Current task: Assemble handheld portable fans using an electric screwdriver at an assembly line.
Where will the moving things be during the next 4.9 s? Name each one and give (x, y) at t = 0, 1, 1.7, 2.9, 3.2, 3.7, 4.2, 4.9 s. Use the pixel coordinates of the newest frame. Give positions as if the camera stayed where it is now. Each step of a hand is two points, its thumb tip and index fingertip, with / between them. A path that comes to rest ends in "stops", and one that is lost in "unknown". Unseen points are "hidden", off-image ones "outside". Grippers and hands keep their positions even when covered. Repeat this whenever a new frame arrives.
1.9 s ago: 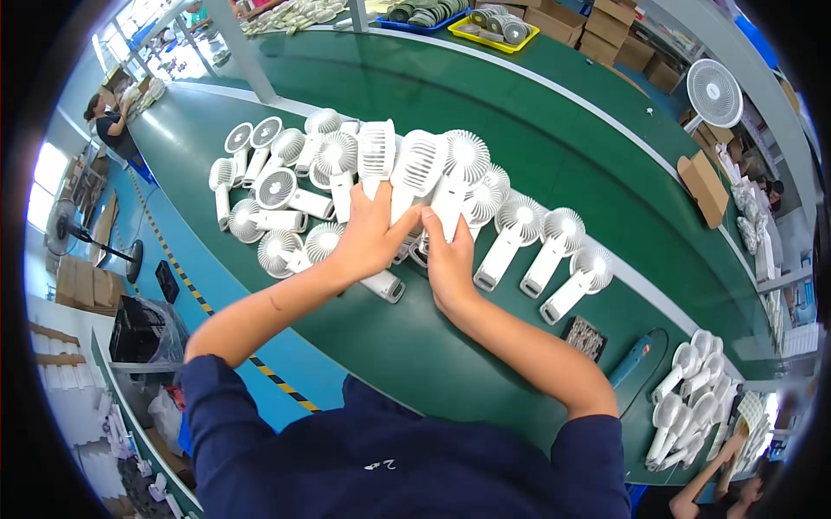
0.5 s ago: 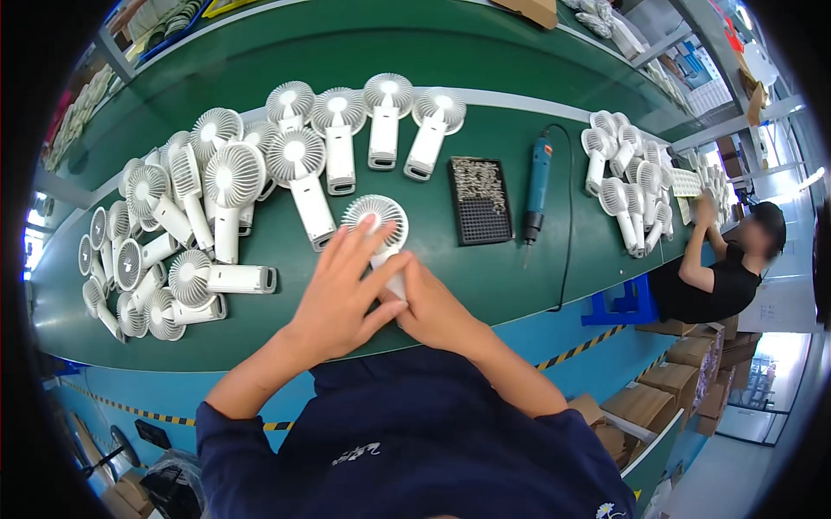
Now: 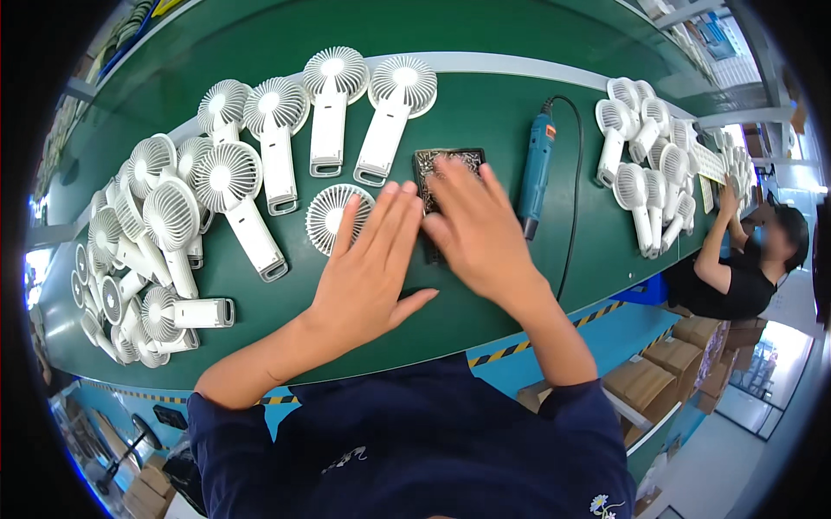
teal electric screwdriver: (535, 171) (590, 209) (520, 268) (476, 294) (468, 334) (434, 354) (471, 357) (570, 291)
black screw tray: (449, 195) (440, 228) stops
white handheld fan: (343, 231) (344, 221) (349, 228) (353, 226) (358, 236) (364, 234) (363, 231) (357, 233)
left hand: (429, 290)/(424, 206) (399, 307)/(394, 237) (405, 304)/(406, 254) (408, 304)/(400, 297) (388, 326)/(385, 277) (384, 320)/(386, 279) stops
right hand: (431, 223)/(441, 178) (641, 245)/(622, 150) (600, 303)/(530, 202) (572, 320)/(483, 235) (563, 376)/(482, 289) (520, 411)/(445, 315) (547, 411)/(491, 321) (625, 339)/(592, 223)

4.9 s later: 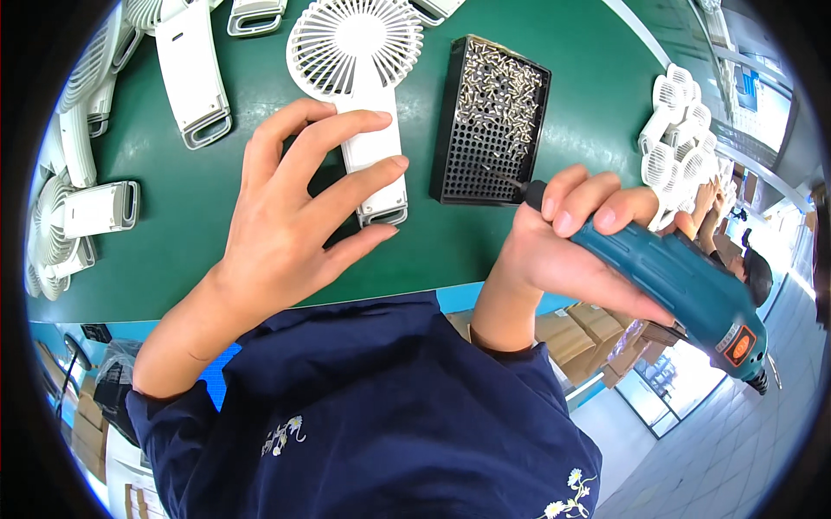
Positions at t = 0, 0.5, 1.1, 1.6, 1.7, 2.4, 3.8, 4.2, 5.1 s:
teal electric screwdriver: (656, 270) (624, 354) (576, 400) (534, 385) (533, 386) (619, 217) (442, 248) (556, 231) (667, 242)
white handheld fan: (364, 93) (365, 96) (365, 96) (374, 92) (373, 91) (370, 84) (259, 125) (392, 126) hidden
left hand: (359, 229)/(392, 169) (394, 253)/(397, 225) (370, 232)/(400, 165) (372, 229)/(405, 166) (371, 229)/(405, 166) (393, 172)/(418, 98) (268, 189)/(297, 125) (429, 240)/(433, 148) (379, 189)/(390, 184)
right hand: (667, 332)/(705, 211) (657, 415)/(697, 311) (603, 460)/(667, 384) (558, 454)/(617, 346) (559, 455)/(611, 356) (559, 215)/(570, 180) (362, 272)/(388, 228) (497, 246)/(511, 207) (669, 212)/(662, 210)

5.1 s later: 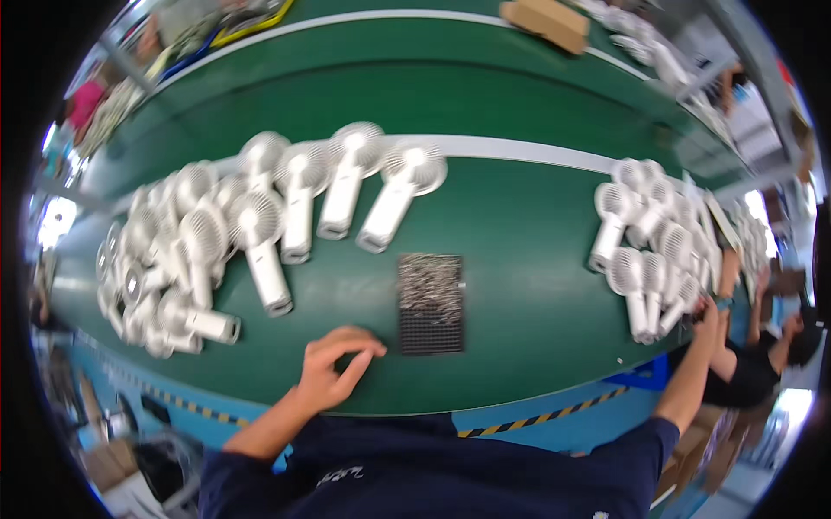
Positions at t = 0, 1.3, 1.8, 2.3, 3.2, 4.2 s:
teal electric screwdriver: (704, 309) (544, 325) (582, 347) (594, 329) (566, 348) (459, 391)
black screw tray: (430, 304) (430, 304) (451, 325) (452, 303) (436, 299) (436, 299)
white handheld fan: (400, 189) (385, 278) (387, 279) (392, 258) (392, 258) (394, 279)
white handheld fan: (348, 175) (330, 272) (327, 287) stops
left hand: (370, 348)/(376, 344) (376, 337)/(372, 284) (446, 378)/(433, 302) (422, 343)/(435, 278) (414, 369)/(413, 356) (386, 356)/(386, 313)
right hand: (694, 279)/(687, 282) (585, 372)/(500, 281) (623, 378)/(574, 309) (631, 366)/(589, 275) (621, 369)/(567, 296) (515, 447)/(435, 346)

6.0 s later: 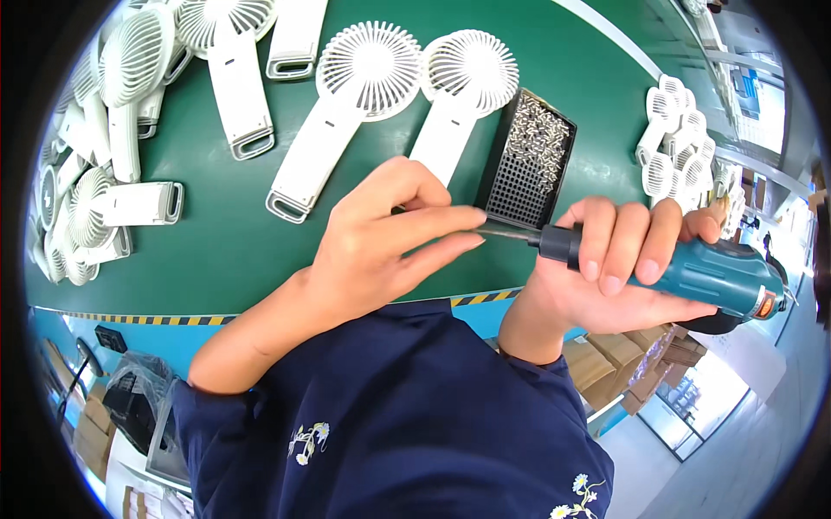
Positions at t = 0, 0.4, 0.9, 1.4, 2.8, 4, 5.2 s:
teal electric screwdriver: (675, 269) (663, 263) (627, 300) (628, 294) (542, 202) (691, 235) (673, 230)
white handheld fan: (457, 106) (457, 106) (460, 110) (463, 106) (496, 115) hidden hidden
white handheld fan: (343, 110) (343, 110) (343, 110) (343, 110) (343, 110) (314, 109) (426, 115)
left hand: (461, 244)/(472, 210) (440, 260)/(449, 245) (424, 213)/(421, 151) (433, 205)/(426, 147) (467, 168)/(434, 141) (309, 192)/(304, 133) (426, 216)/(459, 163)
right hand: (715, 313)/(726, 219) (711, 313)/(683, 216) (658, 382)/(658, 196) (669, 396)/(657, 191) (458, 246)/(490, 194) (682, 218)/(676, 222) (683, 280)/(688, 180)

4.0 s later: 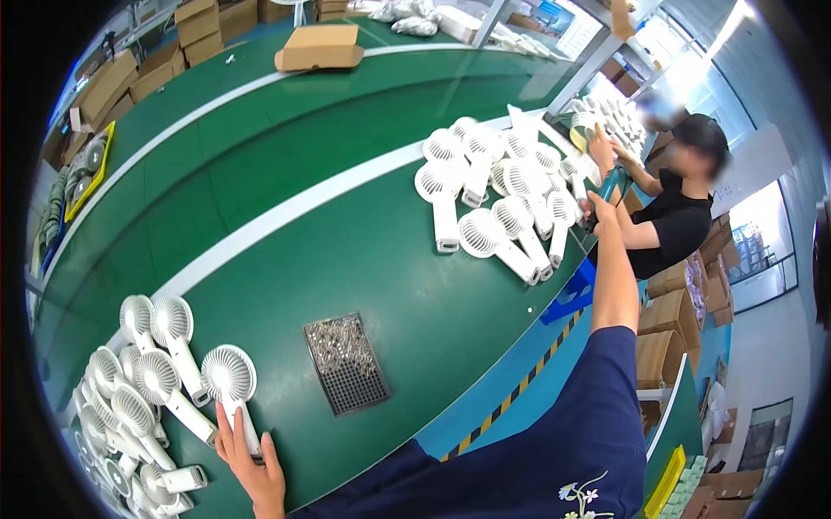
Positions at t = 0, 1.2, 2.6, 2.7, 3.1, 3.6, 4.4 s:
teal electric screwdriver: (608, 192) (448, 321) (387, 401) (386, 403) (367, 410) (366, 457) (360, 450)
white handheld fan: (234, 394) (280, 367) stops
left hand: (261, 439)/(237, 411) (325, 421)/(313, 384) (330, 425)/(320, 416) (329, 428)/(319, 418) (335, 433)/(328, 424) (335, 419)/(331, 409) (341, 413)/(335, 406)
right hand: (588, 190)/(587, 198) (505, 341)/(412, 279) (455, 409)/(343, 358) (458, 413)/(342, 360) (437, 412)/(315, 393) (439, 493)/(314, 435) (402, 485)/(327, 418)

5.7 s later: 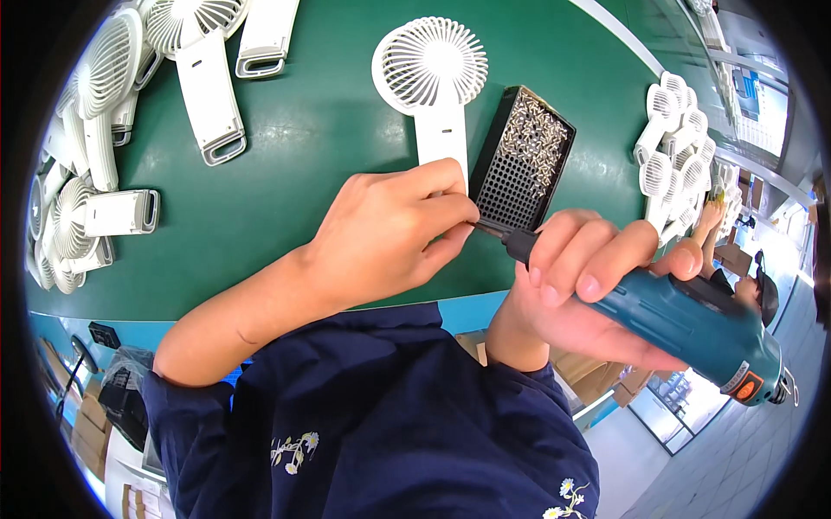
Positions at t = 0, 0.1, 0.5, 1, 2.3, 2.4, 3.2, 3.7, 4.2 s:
teal electric screwdriver: (662, 315) (663, 318) (659, 314) (627, 339) (538, 226) (521, 233) (533, 283) (645, 225) (645, 245)
white handheld fan: (438, 106) (438, 107) (438, 108) (442, 108) (432, 111) (401, 100) (389, 117) (628, 144) (628, 144)
white handheld fan: (203, 62) (203, 62) (203, 62) (203, 62) (203, 62) (203, 62) (203, 62) (203, 62) (224, 26)
left hand: (452, 226)/(464, 217) (452, 226)/(461, 217) (444, 235)/(459, 225) (432, 227)/(446, 208) (441, 191)/(461, 137) (426, 203)/(438, 135) (465, 233)/(460, 163) (356, 211)/(376, 169) (272, 106)/(266, 36)
right hand: (685, 379)/(705, 257) (689, 380)/(711, 259) (695, 366)/(694, 255) (636, 417)/(659, 265) (449, 256)/(494, 219) (422, 260)/(468, 219) (450, 272)/(486, 256) (635, 208)/(634, 205) (635, 228)/(630, 227)

